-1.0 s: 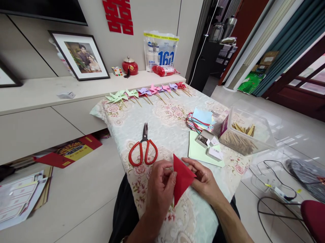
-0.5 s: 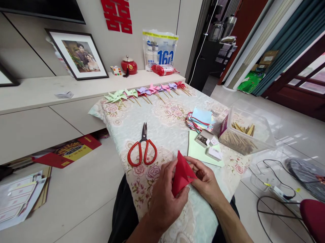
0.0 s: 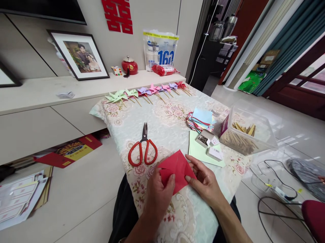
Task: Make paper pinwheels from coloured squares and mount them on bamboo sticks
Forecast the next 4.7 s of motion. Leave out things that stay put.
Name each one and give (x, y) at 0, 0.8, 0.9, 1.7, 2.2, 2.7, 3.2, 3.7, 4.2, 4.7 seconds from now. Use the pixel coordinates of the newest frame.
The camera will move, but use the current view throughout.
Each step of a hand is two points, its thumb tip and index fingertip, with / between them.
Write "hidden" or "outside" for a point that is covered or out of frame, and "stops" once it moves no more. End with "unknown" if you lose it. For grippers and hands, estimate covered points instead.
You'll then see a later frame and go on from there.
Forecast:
red paper square: (176, 171) (179, 167) (180, 165) (179, 159) (178, 160) (177, 160) (178, 160) (179, 160) (182, 161) (183, 160)
left hand: (173, 174)/(170, 167) (179, 162)/(176, 156) (175, 158)/(175, 153) (183, 162)/(179, 152) (184, 162)/(180, 155) (184, 163)/(179, 155) (185, 164)/(182, 160) (186, 164)/(183, 160) (181, 162)/(183, 167) (182, 162)/(185, 163)
right hand: (186, 176)/(186, 156) (190, 170)/(187, 163) (192, 168)/(189, 161) (192, 169)/(190, 162) (192, 170)/(188, 163) (194, 169)/(187, 164) (191, 172)/(186, 166) (189, 177)/(182, 175) (190, 175)/(186, 178) (191, 171)/(189, 175)

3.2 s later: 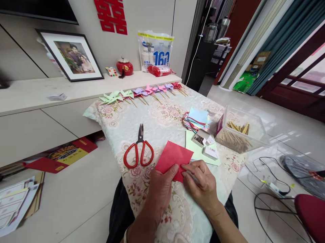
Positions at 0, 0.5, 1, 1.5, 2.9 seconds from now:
left hand: (181, 164)/(178, 160) (182, 165)/(179, 161) (177, 162)/(180, 168) (178, 163)/(181, 164) (181, 168)/(183, 166)
right hand: (188, 172)/(182, 166) (185, 177)/(178, 176) (186, 175)/(182, 178) (187, 172)/(185, 175) (184, 170)/(185, 176)

